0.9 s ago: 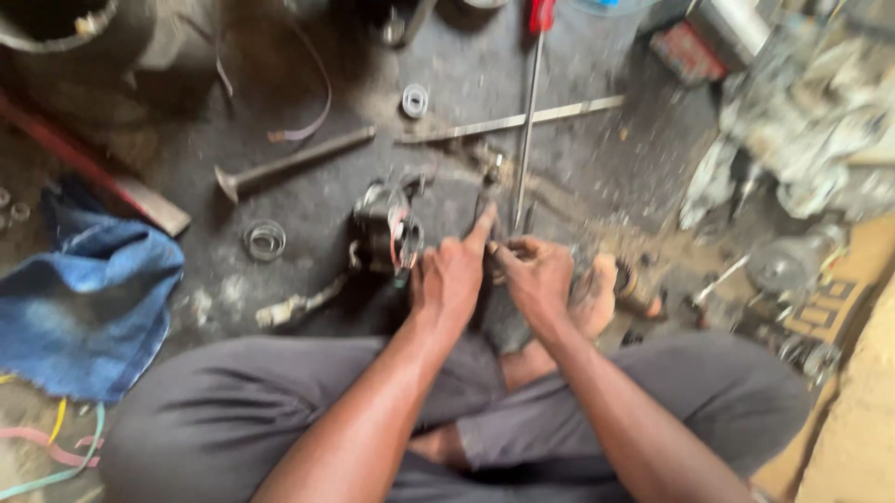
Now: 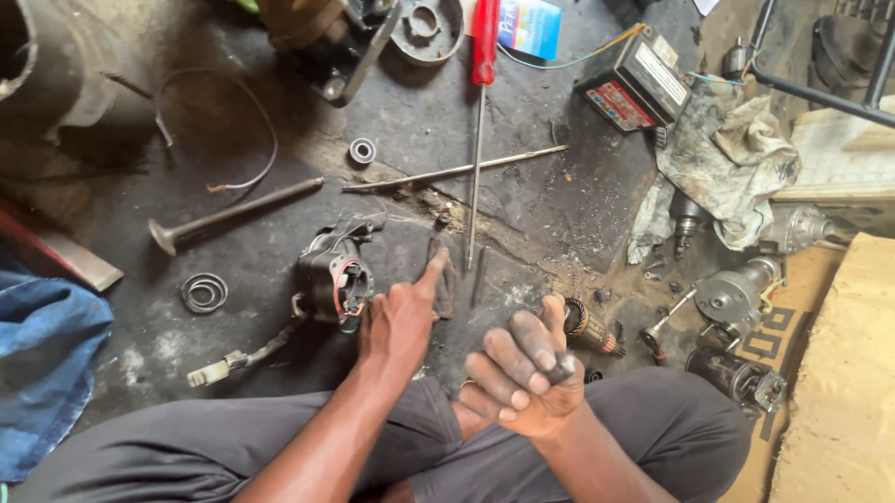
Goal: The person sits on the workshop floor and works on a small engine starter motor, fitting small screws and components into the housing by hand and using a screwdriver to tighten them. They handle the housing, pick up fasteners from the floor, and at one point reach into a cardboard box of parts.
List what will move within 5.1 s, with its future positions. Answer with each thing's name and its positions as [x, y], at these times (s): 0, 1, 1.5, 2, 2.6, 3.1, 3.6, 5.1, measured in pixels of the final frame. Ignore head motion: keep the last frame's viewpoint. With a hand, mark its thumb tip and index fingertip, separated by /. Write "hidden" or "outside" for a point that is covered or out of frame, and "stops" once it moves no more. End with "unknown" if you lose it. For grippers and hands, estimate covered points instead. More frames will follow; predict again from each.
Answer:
round motor housing with red gasket and wire connector: [336, 281] [336, 281] [336, 281] [336, 281] [336, 281] [338, 275] [400, 281] [454, 308]
small metal contact piece: [564, 366] [456, 307] [454, 294] [455, 305] [474, 284] [473, 271] [467, 289] [483, 312]
left hand: [415, 303]/[443, 250] [432, 295]/[450, 245] [429, 295]/[448, 243] [434, 299]/[450, 244] [432, 289]/[460, 240] [342, 322]/[336, 213] [407, 315]/[387, 240] [461, 350]/[455, 262]
right hand: [561, 322]/[547, 365] [455, 304]/[466, 303] [453, 296]/[462, 299] [454, 295]/[460, 299] [475, 283]/[475, 284] [484, 283]/[481, 266] [473, 305]/[474, 284] [481, 311]/[492, 294]

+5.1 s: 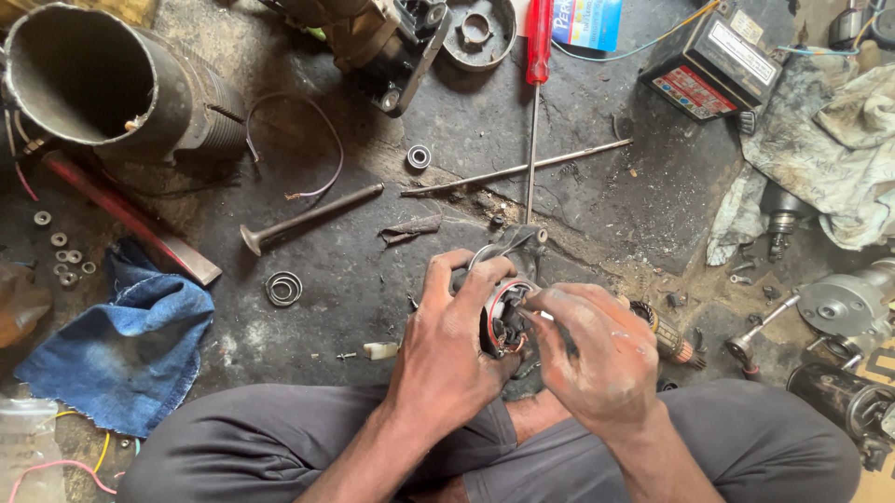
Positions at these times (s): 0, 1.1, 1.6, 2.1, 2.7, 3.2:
left hand: [515, 351]/[507, 262] [498, 316]/[499, 275] [500, 326]/[498, 276] [497, 318]/[499, 274] [499, 316]/[499, 274] [501, 311]/[499, 274]
right hand: [534, 312]/[544, 294] [540, 317]/[532, 302] [551, 326]/[530, 306] [540, 322]/[526, 302] [528, 323]/[529, 307] [530, 320]/[535, 306]

